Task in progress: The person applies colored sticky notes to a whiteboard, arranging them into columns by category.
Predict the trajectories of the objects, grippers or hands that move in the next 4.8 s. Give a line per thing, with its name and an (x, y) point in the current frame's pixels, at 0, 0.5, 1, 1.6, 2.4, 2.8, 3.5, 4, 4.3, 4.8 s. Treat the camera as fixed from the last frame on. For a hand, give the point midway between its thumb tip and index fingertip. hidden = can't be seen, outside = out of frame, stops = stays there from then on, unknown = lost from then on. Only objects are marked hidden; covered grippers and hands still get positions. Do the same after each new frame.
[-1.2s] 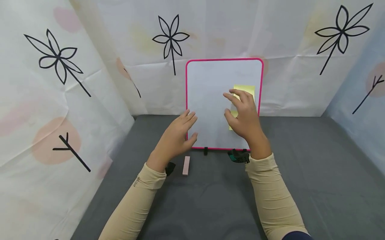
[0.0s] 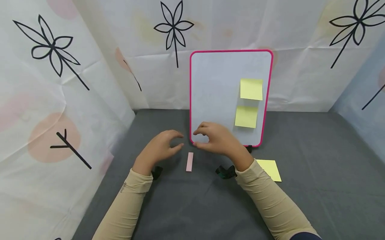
left hand: (181, 143) (184, 152) (184, 159) (184, 161) stops
right hand: (193, 140) (194, 152) (190, 158) stops

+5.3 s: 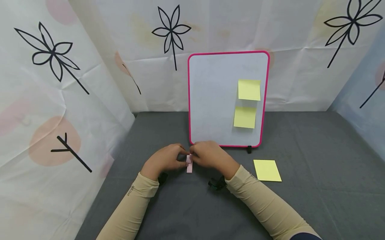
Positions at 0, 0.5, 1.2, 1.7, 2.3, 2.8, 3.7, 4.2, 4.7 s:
narrow pink sticky note: (189, 159) (189, 157) (190, 157) (190, 158) (191, 156) (192, 154) (193, 153) (193, 150) (196, 138)
left hand: (187, 161) (187, 161) (187, 159) (186, 159) (185, 162) (187, 169) (188, 171) stops
right hand: (191, 158) (189, 158) (189, 156) (189, 156) (192, 152) (194, 151) (194, 150) (196, 147) (199, 137)

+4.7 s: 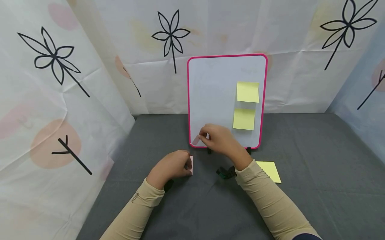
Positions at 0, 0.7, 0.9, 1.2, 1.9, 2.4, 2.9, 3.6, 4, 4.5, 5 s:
narrow pink sticky note: (196, 140) (210, 117) (213, 111) (214, 110) (213, 113) (213, 115) (213, 116) (213, 118) stops
left hand: (189, 173) (189, 173) (190, 173) (190, 173) (189, 173) (189, 174) (189, 174) (195, 151) (200, 122) (208, 119) (208, 121)
right hand: (199, 139) (217, 118) (221, 114) (221, 114) (220, 116) (218, 119) (216, 122) (215, 125) stops

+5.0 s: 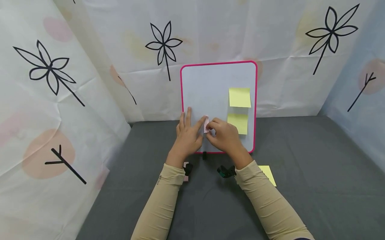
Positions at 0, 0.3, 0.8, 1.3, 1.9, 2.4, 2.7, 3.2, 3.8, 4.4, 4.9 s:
right hand: (208, 132) (211, 128) (208, 124) stops

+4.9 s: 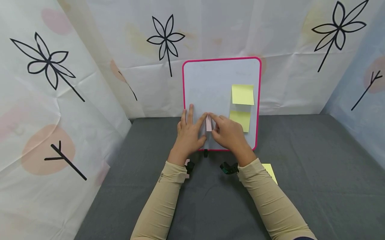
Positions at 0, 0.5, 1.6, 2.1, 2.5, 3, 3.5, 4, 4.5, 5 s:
left hand: (205, 125) (205, 125) (206, 123) (202, 126) (198, 127) (191, 132) (189, 137) (188, 138) (182, 144) (181, 152)
right hand: (211, 121) (212, 121) (210, 122) (208, 122) (207, 125) (204, 128) (200, 133) (197, 138) (194, 141) (192, 147)

